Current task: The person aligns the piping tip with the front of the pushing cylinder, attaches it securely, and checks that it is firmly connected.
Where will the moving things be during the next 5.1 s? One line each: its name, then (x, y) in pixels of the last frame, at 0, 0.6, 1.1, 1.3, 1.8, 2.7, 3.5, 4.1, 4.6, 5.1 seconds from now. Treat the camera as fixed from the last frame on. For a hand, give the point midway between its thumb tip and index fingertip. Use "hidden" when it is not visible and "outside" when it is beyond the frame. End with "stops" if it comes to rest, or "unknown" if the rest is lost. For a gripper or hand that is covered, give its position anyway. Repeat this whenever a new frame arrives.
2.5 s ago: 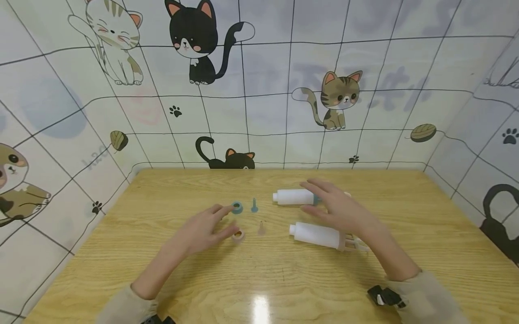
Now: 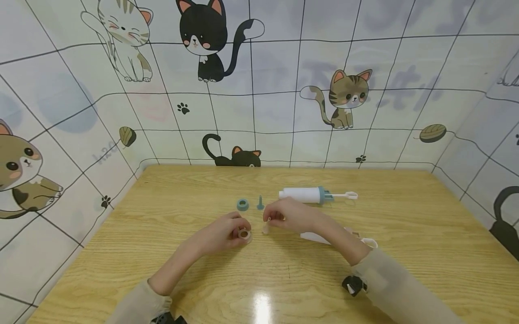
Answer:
pink coupler ring: (245, 236) (246, 233) (247, 229) (248, 225) (254, 216) (264, 207) (270, 208) (274, 210) stops
pink piping tip: (266, 229) (271, 222) (278, 217) (281, 213) (281, 208) (285, 205) (283, 207) (277, 210) (270, 210) (270, 210)
left hand: (251, 238) (250, 234) (254, 230) (254, 227) (260, 219) (269, 210) (273, 212) (276, 214) stops
right hand: (270, 224) (278, 217) (283, 214) (283, 213) (285, 211) (294, 212) (291, 212) (285, 215) (286, 213) (288, 211)

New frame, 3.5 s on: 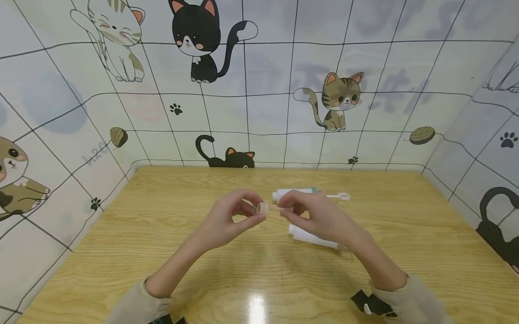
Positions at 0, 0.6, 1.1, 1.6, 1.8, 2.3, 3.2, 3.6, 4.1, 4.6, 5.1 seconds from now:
pink coupler ring: (263, 209) (267, 211) (266, 209) (268, 211) (270, 211) stops
pink piping tip: (276, 208) (270, 211) (263, 212) (263, 212) (262, 211) (261, 212) (259, 214) (261, 220) stops
left hand: (266, 213) (269, 216) (269, 214) (270, 215) (272, 216) stops

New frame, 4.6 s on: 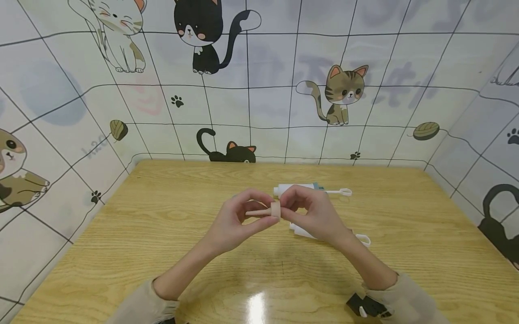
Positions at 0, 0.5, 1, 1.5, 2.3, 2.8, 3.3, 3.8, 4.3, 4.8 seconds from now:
white piping cylinder with pink cap: (316, 237) (316, 237) (316, 237) (316, 237) (316, 237) (316, 237) (316, 237) (316, 237) (327, 232) (327, 232)
right hand: (282, 210) (282, 208) (288, 204) (297, 200) (315, 204) (322, 207) (320, 214) (321, 223) (320, 231) (320, 234)

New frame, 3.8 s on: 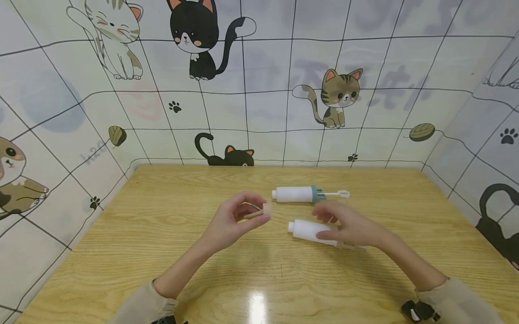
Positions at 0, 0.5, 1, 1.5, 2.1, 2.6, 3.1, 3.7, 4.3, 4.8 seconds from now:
white piping cylinder with pink cap: (320, 234) (320, 234) (320, 234) (323, 221) (323, 213) (319, 216) (314, 219) stops
right hand: (319, 226) (318, 233) (317, 236) (319, 222) (322, 215) (316, 218) (311, 221) stops

